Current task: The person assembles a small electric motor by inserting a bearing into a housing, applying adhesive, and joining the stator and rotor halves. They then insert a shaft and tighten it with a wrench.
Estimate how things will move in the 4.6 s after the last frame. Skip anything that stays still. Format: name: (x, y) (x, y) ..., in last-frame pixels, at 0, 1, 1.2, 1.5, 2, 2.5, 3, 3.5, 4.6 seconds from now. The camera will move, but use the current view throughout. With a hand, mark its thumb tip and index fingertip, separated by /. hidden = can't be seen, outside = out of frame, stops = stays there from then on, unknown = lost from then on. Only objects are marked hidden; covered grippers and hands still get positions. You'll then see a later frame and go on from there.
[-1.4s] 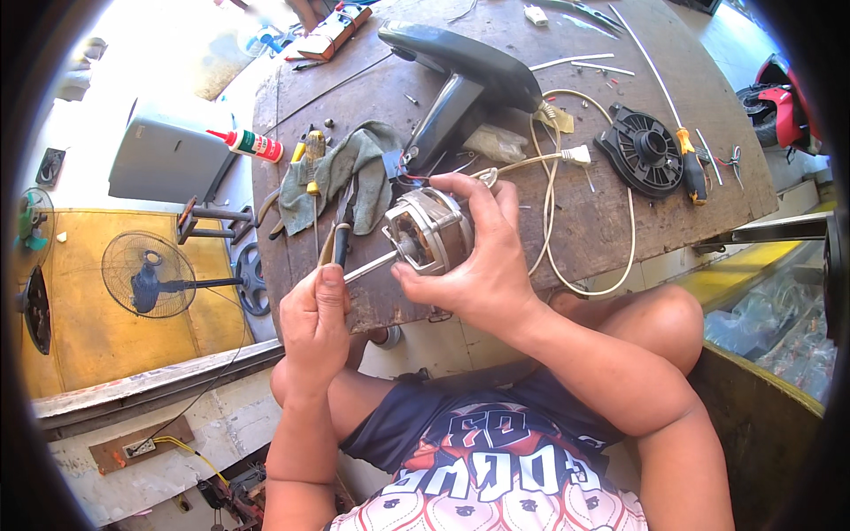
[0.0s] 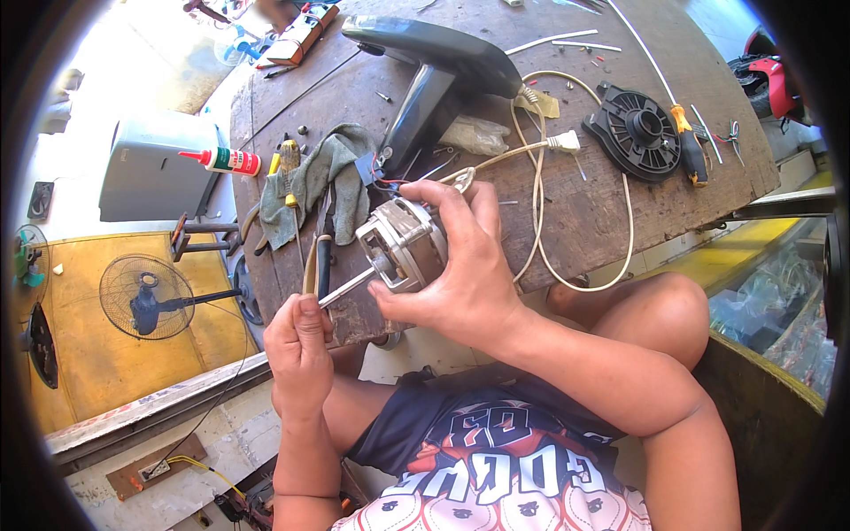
motor body with copper windings and steel shaft: (416, 242) (430, 234) (428, 232) (426, 232) (427, 227) (443, 178) (438, 168) (440, 193) (416, 229)
silver spoked motor end housing: (388, 250) (439, 240) (437, 240) (435, 240) (433, 236) (468, 144) (472, 140) (466, 184) (393, 227)
left hand: (307, 297)/(319, 324) (394, 318)/(347, 335) (390, 308)/(353, 325) (383, 305)/(351, 324) (385, 286)/(350, 305) (329, 271)/(298, 239) (334, 283)/(313, 264) (371, 326)/(336, 261) (434, 292)/(362, 179)
right hand: (389, 282)/(416, 188) (439, 255)/(440, 164) (438, 255)/(438, 166) (436, 253)/(438, 166) (433, 246)/(438, 162) (515, 134)/(437, 142) (456, 214)/(429, 166) (438, 268)/(437, 154) (397, 291)/(412, 180)

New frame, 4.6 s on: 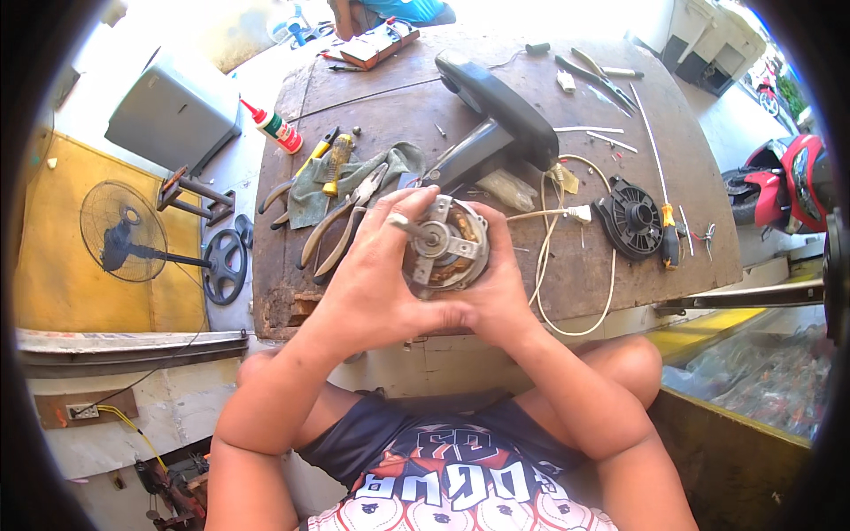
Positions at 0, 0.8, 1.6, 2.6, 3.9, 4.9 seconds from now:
silver spoked motor end housing: (436, 240) (424, 232) (418, 232) (415, 258) (309, 185) (361, 174)
left hand: (457, 302)/(428, 192) (445, 283)/(428, 178) (460, 277)/(411, 181) (413, 312)/(452, 211) (246, 201)/(323, 129) (352, 198)/(359, 146)
right hand: (419, 296)/(456, 208) (413, 287)/(449, 207) (408, 287)/(455, 206) (425, 271)/(444, 217) (430, 293)/(455, 220) (428, 293)/(456, 222)

